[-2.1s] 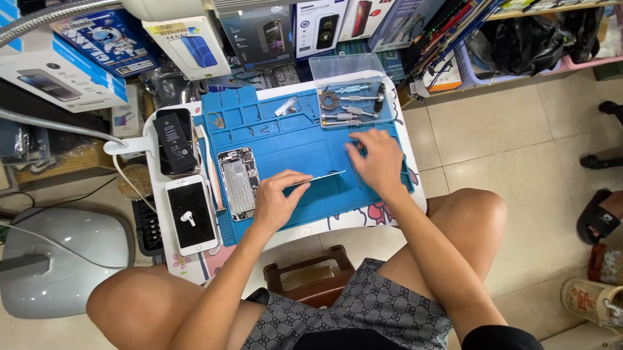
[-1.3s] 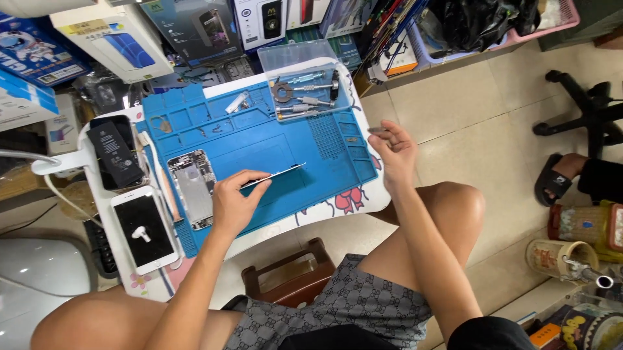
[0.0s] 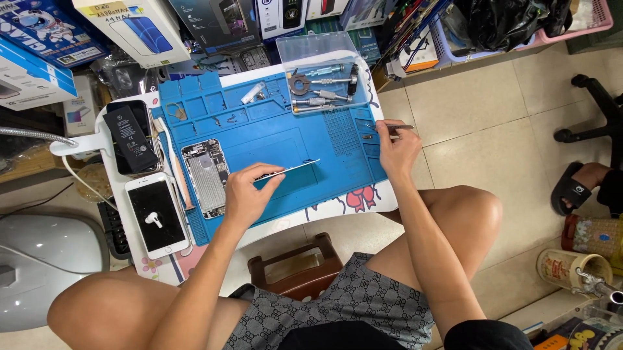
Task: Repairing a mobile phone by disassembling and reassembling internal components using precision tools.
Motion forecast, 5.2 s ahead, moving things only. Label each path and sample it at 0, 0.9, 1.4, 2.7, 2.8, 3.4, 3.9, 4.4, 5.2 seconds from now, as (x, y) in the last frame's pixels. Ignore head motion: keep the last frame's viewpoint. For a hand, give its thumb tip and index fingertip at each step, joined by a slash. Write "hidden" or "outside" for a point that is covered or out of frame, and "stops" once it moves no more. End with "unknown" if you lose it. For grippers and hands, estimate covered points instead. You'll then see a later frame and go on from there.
curved metal tweezers: (393, 126) (393, 125) (393, 126) (313, 146) (313, 146) (308, 148) (307, 146) (318, 138) (310, 145)
left hand: (280, 173)/(286, 168) (279, 174)/(285, 168) (279, 174)/(285, 168) (268, 161)/(271, 153) (270, 162)/(270, 153) (271, 165)/(278, 167) (270, 165)/(275, 168) (269, 161)/(272, 161) (269, 161)/(272, 158)
right hand: (382, 121)/(380, 121) (381, 121)/(379, 121) (380, 121)/(380, 122) (291, 149)/(288, 154) (291, 149)/(288, 155) (288, 153)/(286, 159) (288, 152)/(286, 159) (300, 142)/(296, 150) (291, 150)/(291, 154)

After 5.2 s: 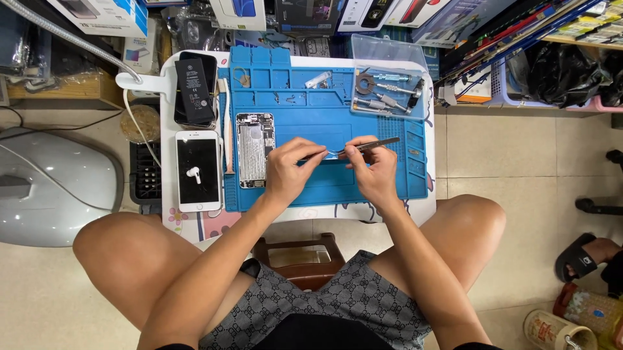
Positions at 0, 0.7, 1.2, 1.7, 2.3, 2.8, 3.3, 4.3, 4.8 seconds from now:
curved metal tweezers: (369, 146) (365, 147) (366, 146) (370, 147) (354, 159) (352, 157) (354, 157) stops
left hand: (323, 150)/(328, 148) (324, 152)/(330, 152) (325, 151)/(331, 151) (324, 161)/(327, 158) (320, 164)/(326, 159) stops
right hand: (349, 146)/(346, 150) (344, 147)/(341, 152) (344, 147)/(340, 153) (346, 147)/(342, 153) (332, 156)/(331, 160) stops

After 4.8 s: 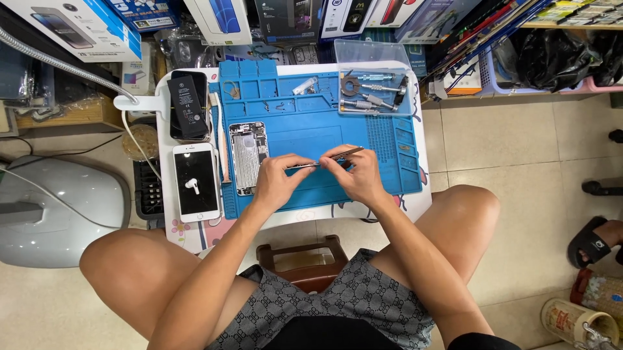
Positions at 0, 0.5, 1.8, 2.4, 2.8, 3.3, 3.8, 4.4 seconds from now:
curved metal tweezers: (343, 155) (338, 157) (365, 153) stops
silver precision screwdriver: (377, 101) (377, 101) (377, 101) (377, 101) (376, 101) (404, 100) (364, 134) (382, 118)
right hand: (321, 157)/(320, 161) (322, 158)/(320, 162) (367, 152)/(357, 146) (383, 105)/(383, 97) (379, 106)/(380, 101) (408, 105)/(411, 96) (360, 134)/(358, 132) (382, 115)/(373, 115)

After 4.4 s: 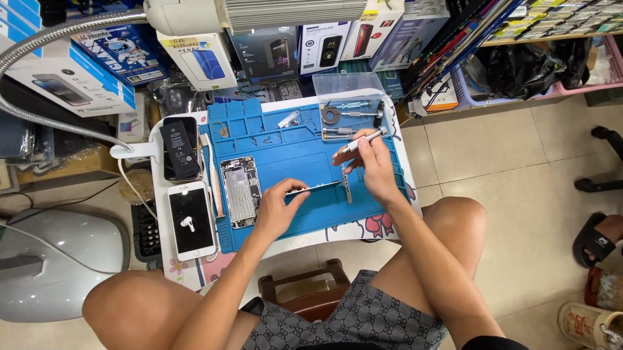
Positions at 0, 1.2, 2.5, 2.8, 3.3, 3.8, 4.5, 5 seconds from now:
white-framed phone screen assembly: (314, 188) (302, 192) (302, 189) (301, 189) (304, 190) stops
silver precision screwdriver: (361, 141) (321, 168) (316, 173) (309, 175) (302, 175) stops
right hand: (361, 139)/(353, 139) (310, 173)/(313, 169) (305, 181)/(306, 177) (299, 181)/(298, 175) (297, 176)/(292, 160) (299, 175)/(293, 165) stops

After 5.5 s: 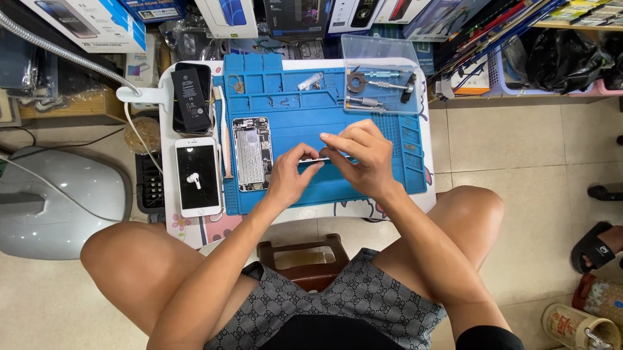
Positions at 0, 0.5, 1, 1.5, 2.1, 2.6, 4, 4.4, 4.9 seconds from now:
white-framed phone screen assembly: (323, 159) (325, 160) (326, 159) (332, 160) (331, 169) (331, 159) stops
curved metal tweezers: (367, 152) (367, 152) (367, 152) (367, 152) (367, 152) (367, 152) (399, 191) (399, 182) (404, 178)
left hand: (323, 166)/(319, 159) (323, 165)/(318, 159) (322, 165)/(318, 159) (321, 164)/(319, 159) (311, 173)/(307, 169) (306, 164)/(303, 163) (292, 167)/(296, 158) (294, 166)/(298, 161) (295, 166)/(300, 164)
right hand: (324, 148)/(320, 138) (325, 145)/(322, 136) (327, 147)/(322, 137) (414, 100)/(415, 98) (400, 105)/(400, 98) (400, 106)/(396, 104) (382, 192)/(375, 188) (390, 177)/(385, 161) (386, 166)/(380, 160)

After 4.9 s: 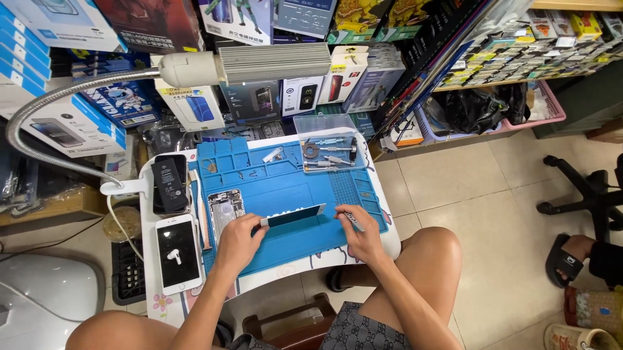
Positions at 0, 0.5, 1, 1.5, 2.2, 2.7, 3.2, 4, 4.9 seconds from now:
curved metal tweezers: (351, 220) (340, 217) (407, 189) (397, 192) (381, 185) stops
left hand: (264, 227)/(268, 225) (271, 230)/(274, 220) (275, 218)/(282, 213) (277, 217)/(284, 213) (277, 217)/(283, 217) (276, 217)/(282, 217) (277, 215)/(281, 218) (276, 216)/(281, 221) (271, 217)/(279, 222)
right hand: (341, 214)/(335, 210) (330, 215)/(327, 205) (396, 186)/(384, 184) (383, 191)/(382, 187) (371, 185)/(371, 184) stops

